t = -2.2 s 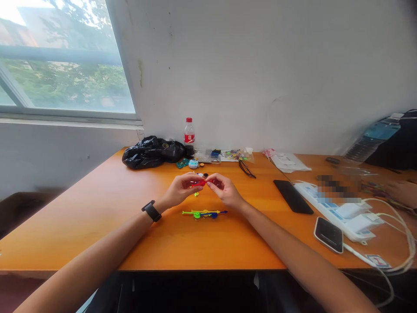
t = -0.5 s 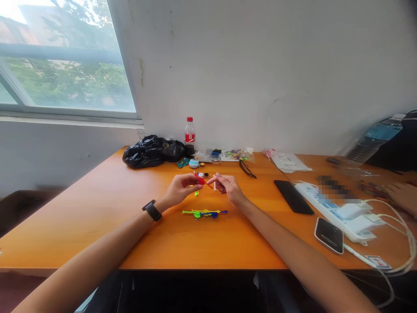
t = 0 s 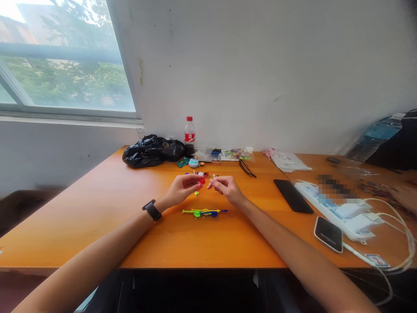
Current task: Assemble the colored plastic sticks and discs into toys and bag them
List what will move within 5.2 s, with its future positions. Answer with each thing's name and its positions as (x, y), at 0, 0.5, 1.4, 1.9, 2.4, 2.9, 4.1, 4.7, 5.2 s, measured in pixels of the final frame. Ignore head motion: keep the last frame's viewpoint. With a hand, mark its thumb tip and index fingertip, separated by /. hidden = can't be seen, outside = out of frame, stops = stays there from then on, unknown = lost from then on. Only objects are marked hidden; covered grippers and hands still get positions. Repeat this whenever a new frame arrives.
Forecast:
red stick-and-disc toy: (202, 181) (203, 183) (208, 199) (208, 203) (208, 204) (206, 203) (208, 206) stops
left hand: (203, 186)/(205, 181) (205, 189)/(207, 186) (207, 201)/(207, 201) (207, 202)/(204, 205) (207, 204)/(204, 200) (201, 222)/(205, 209) (208, 224)/(205, 211) (209, 221)/(206, 212) (209, 219)/(207, 213)
right hand: (211, 180)/(209, 190) (205, 188)/(209, 187) (210, 199)/(212, 201) (211, 203)/(211, 203) (209, 201)/(208, 202) (210, 205)/(205, 203) (211, 206)/(208, 206) (211, 207)/(210, 206) (215, 208)/(215, 205)

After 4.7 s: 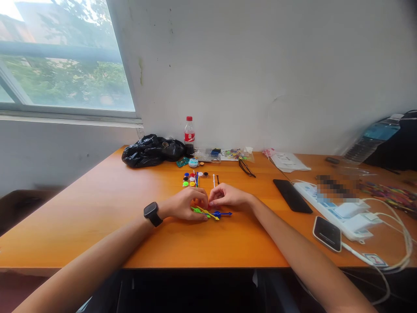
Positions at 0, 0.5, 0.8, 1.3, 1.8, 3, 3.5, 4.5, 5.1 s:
blue stick-and-disc toy: (218, 214) (218, 214) (217, 214) (218, 213) (220, 210) (224, 208) (218, 208) (216, 208) (215, 207)
left hand: (208, 221)/(206, 212) (208, 219)/(207, 213) (207, 226)/(206, 212) (207, 222)/(207, 212) (208, 223)/(202, 213) (209, 221)/(201, 213) (210, 221)/(208, 206) (213, 219)/(214, 209) (214, 214)/(216, 210)
right hand: (211, 206)/(210, 206) (215, 208)/(215, 205) (222, 219)/(219, 207) (226, 218)/(229, 213) (230, 214)/(231, 211) (234, 208)/(232, 211) (228, 209)/(228, 211) (225, 208)/(226, 213) (222, 208)/(223, 207)

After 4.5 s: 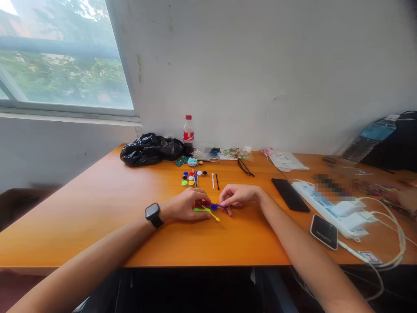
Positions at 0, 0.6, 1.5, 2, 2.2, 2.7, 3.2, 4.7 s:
green stick-and-disc toy: (197, 210) (202, 209) (203, 208) (195, 211) (195, 211) (189, 214) (185, 200) (191, 203)
left hand: (212, 218)/(213, 207) (212, 213)/(214, 208) (213, 208)/(211, 207) (201, 208)/(189, 201) (195, 220)/(186, 211) (183, 220)/(179, 215) (184, 196)/(179, 203) (186, 208)/(187, 206)
right hand: (223, 207)/(224, 211) (221, 206)/(221, 206) (220, 211)/(214, 204) (219, 214)/(213, 204) stops

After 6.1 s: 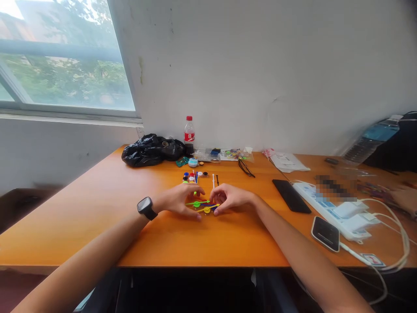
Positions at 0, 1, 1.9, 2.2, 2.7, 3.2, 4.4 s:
left hand: (201, 221)/(204, 197) (202, 218)/(205, 202) (202, 217)/(205, 204) (200, 217)/(201, 204) (199, 215)/(198, 204) (201, 215)/(201, 202) (193, 179)/(199, 177)
right hand: (217, 217)/(212, 206) (218, 214)/(210, 201) (216, 218)/(211, 203) (217, 218)/(213, 204) (217, 218)/(213, 204) (215, 214)/(212, 205) (216, 183)/(210, 183)

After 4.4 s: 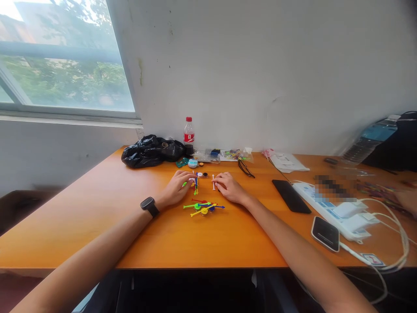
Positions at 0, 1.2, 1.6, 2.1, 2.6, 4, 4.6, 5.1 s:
left hand: (193, 180)/(199, 178) (195, 182)/(199, 180) (195, 182)/(200, 180) (196, 187)/(200, 186) (199, 195)/(203, 187) (193, 192)/(204, 187) (198, 190)/(201, 181) (197, 191)/(200, 185)
right hand: (216, 183)/(210, 184) (219, 183)/(212, 184) (212, 184)/(208, 175) (207, 182)/(198, 173) (206, 182)/(199, 174) (207, 180)/(201, 177) (207, 185)/(197, 180) (208, 184)/(198, 178)

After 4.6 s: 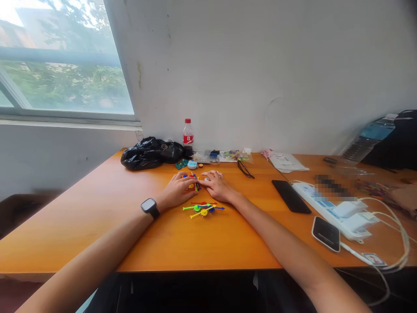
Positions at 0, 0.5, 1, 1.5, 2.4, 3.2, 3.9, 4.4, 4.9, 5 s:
left hand: (197, 192)/(200, 183) (197, 193)/(199, 186) (197, 193)/(201, 188) (199, 195)/(204, 186) (198, 193)/(200, 194) stops

